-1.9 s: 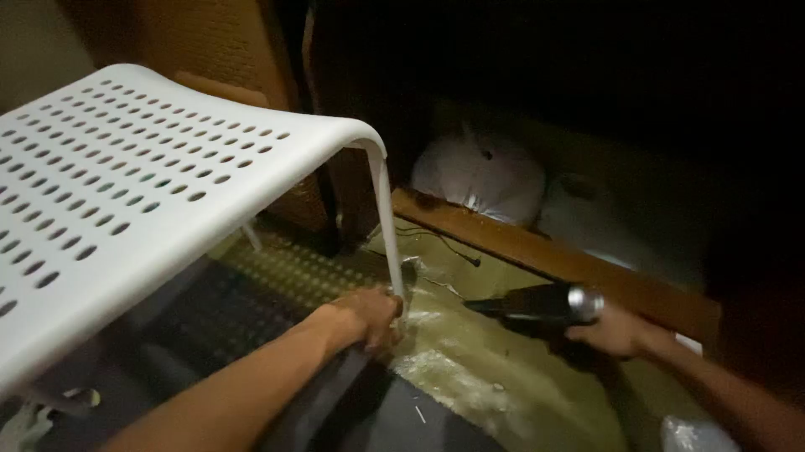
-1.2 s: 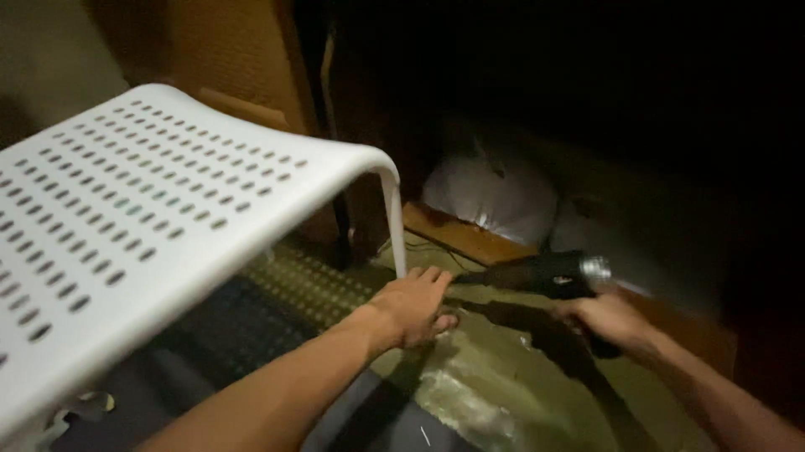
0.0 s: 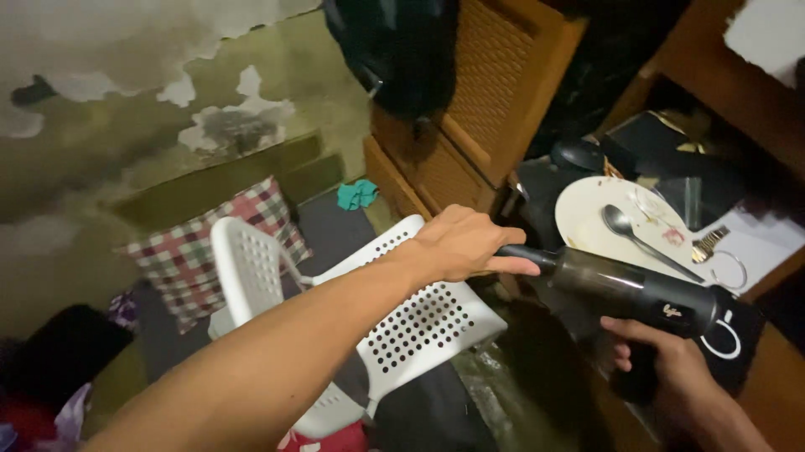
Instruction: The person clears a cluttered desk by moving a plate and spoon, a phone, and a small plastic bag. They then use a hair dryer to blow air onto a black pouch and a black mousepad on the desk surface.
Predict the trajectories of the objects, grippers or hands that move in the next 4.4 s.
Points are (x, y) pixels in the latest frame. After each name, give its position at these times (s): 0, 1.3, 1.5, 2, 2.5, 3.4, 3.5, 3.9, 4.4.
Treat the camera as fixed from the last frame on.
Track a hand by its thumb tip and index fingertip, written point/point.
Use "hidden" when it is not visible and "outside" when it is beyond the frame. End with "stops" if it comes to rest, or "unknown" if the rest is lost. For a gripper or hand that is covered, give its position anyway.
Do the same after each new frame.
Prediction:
black handheld vacuum cleaner: (648, 304) outside outside outside outside outside (780, 320) (727, 323) (703, 329)
black crevice nozzle: (522, 257) outside outside outside outside outside outside stops
white plate: (623, 229) (623, 229) (623, 229) (623, 229) (623, 229) (623, 229) (721, 247) (724, 233) (774, 198)
metal spoon: (642, 242) (642, 242) (642, 242) (642, 242) (642, 242) (642, 242) (636, 276) (636, 270) (645, 250)
left hand: (533, 275)/(516, 243) outside outside outside (776, 364)/(766, 338) (585, 247)/(565, 228) (566, 251)/(540, 241) (575, 262)/(567, 256) (576, 236)/(567, 229)
right hand: (607, 324)/(628, 347) outside outside outside outside (767, 337)/(767, 345) (745, 326)/(748, 334) (716, 351)/(746, 337) (699, 366)/(729, 340)

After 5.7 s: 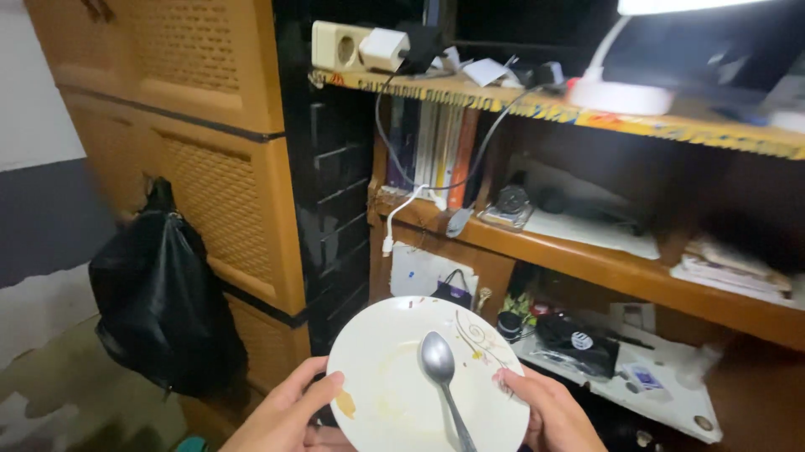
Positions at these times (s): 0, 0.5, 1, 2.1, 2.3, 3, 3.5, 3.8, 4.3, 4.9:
black handheld vacuum cleaner: hidden hidden hidden hidden hidden hidden (487, 406) (487, 406) (492, 408) (462, 334)
white plate: (428, 379) (699, 364) outside (734, 14) (715, 34) outside hidden hidden hidden hidden
metal spoon: (447, 389) (675, 361) hidden hidden hidden hidden hidden hidden hidden hidden
left hand: (341, 366)/(347, 366) (528, 343)/(534, 347) unknown
right hand: (512, 375)/(491, 371) outside outside (776, 42)/(739, 53) (766, 47)/(736, 59) outside (627, 306)/(625, 287) (511, 394)/(516, 377) (499, 448)/(507, 406) (470, 357)/(486, 364)

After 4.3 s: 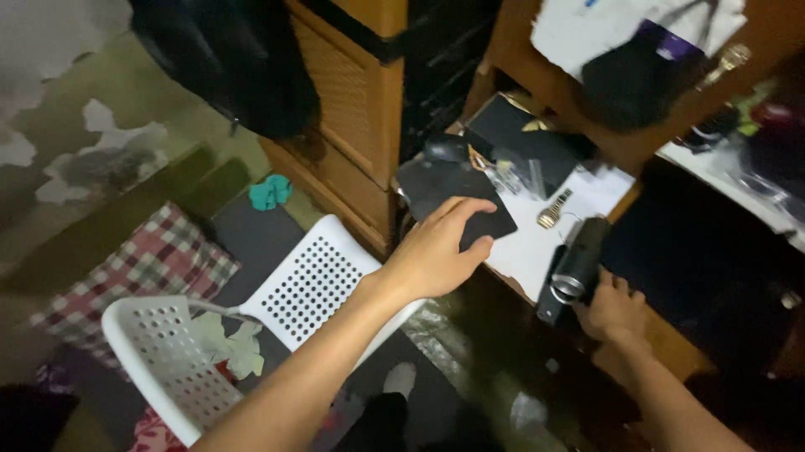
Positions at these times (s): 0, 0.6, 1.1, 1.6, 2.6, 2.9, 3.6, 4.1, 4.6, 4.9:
black handheld vacuum cleaner: (581, 261) (627, 180) (678, 37) (740, 45) (685, 214) (701, 204) stops
small clear plastic bag: (521, 177) (521, 177) (521, 177) (540, 172) (543, 194) (550, 207) (555, 212) (551, 215) (568, 205) (571, 205)
thin silver bangle: hidden hidden (567, 244) (567, 244) (567, 244) (567, 244) (581, 233) (585, 224) (579, 220) (563, 222)
left hand: (489, 237)/(491, 202) (512, 147)/(515, 124) (505, 105)/(506, 88) (524, 172)/(539, 152) (543, 180)/(544, 181) (551, 202)/(540, 193) (552, 206)/(549, 205) (544, 216)/(549, 209) (560, 216)/(560, 195) (559, 218)/(566, 194)
right hand: (568, 299)/(599, 260) (610, 214)/(627, 227) (626, 110)/(652, 131) (672, 127)/(685, 147) (654, 272)/(683, 252) (662, 281)/(707, 244) (599, 227)/(596, 223) (610, 230)/(599, 215) (617, 194)/(602, 197) (601, 200)/(585, 206)

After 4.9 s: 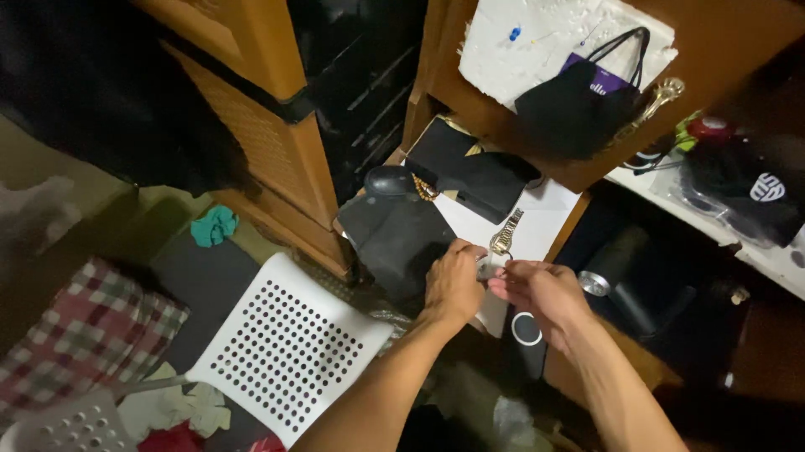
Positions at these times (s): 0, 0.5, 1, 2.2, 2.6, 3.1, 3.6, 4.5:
small clear plastic bag: (491, 266) (490, 270) (496, 272) (513, 257) (518, 250) (519, 260) (519, 274) (531, 273)
thin silver bangle: (501, 261) hidden hidden hidden hidden hidden (526, 270) (534, 262)
left hand: (479, 283)/(485, 255) (475, 282)/(485, 256) (485, 281)/(499, 258) (501, 270)/(516, 242) (510, 270)/(533, 235) (514, 247)/(526, 242) (501, 275)/(513, 253) (518, 269)/(507, 249)
right hand: (518, 263)/(504, 268) (515, 258)/(502, 265) (496, 274)/(500, 269) (507, 267)/(538, 234) (519, 249)/(554, 223) (526, 264)/(526, 245) (551, 283)/(532, 263) (573, 278)/(561, 258)

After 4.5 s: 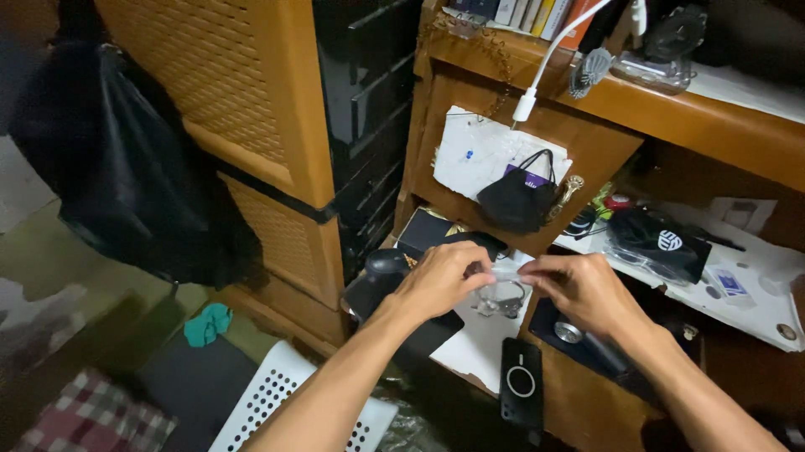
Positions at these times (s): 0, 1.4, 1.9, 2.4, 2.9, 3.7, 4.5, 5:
black handheld vacuum cleaner: (579, 331) (579, 331) (579, 331) (579, 331) (579, 331) (566, 315) (507, 173) (453, 188)
small clear plastic bag: (503, 286) (559, 268) (793, 81) hidden hidden hidden hidden hidden
thin silver bangle: (506, 299) (552, 281) hidden hidden hidden hidden hidden hidden
left hand: (494, 282)/(485, 271) (579, 248)/(576, 228) (720, 165)/(657, 97) (658, 178)/(631, 144) (585, 206)/(575, 201) (442, 261)/(435, 247) (425, 224)/(423, 212) (392, 278)/(396, 267)
right hand: (530, 283)/(519, 273) (582, 255)/(583, 244) outside outside (653, 166)/(658, 162) (563, 342)/(590, 307) (504, 212)/(515, 191) (451, 219)/(462, 190)

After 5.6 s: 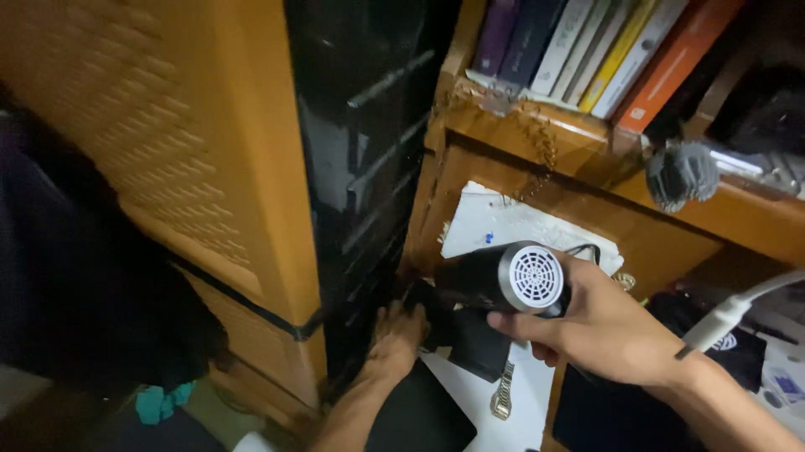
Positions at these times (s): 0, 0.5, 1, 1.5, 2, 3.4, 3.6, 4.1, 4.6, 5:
black handheld vacuum cleaner: (503, 280) (620, 121) hidden hidden hidden (531, 361) (506, 386) (504, 384) (538, 380) (531, 370)
wooden prayer beads: (416, 327) (422, 298) (444, 237) (516, 183) hidden (505, 143) stops
black mousepad: (421, 414) (421, 414) (421, 414) (421, 414) (421, 414) (421, 414) (421, 414) (413, 379) (407, 367) (405, 375)
left hand: (423, 324)/(418, 314) (444, 227)/(443, 208) (451, 195)/(429, 164) (533, 116)/(501, 73) (544, 103)/(513, 40) (398, 379)/(403, 332) (396, 378)/(405, 336) (443, 429)/(444, 373) (492, 395)/(494, 387) (475, 345)/(475, 350)
right hand: (498, 327)/(502, 288) (606, 216)/(641, 191) (641, 51)/(573, 76) outside/(761, 3) outside/(733, 62) (519, 400)/(528, 403) (498, 421)/(516, 443) (488, 406)/(495, 425) (522, 405)/(533, 420) (518, 397)/(518, 404)

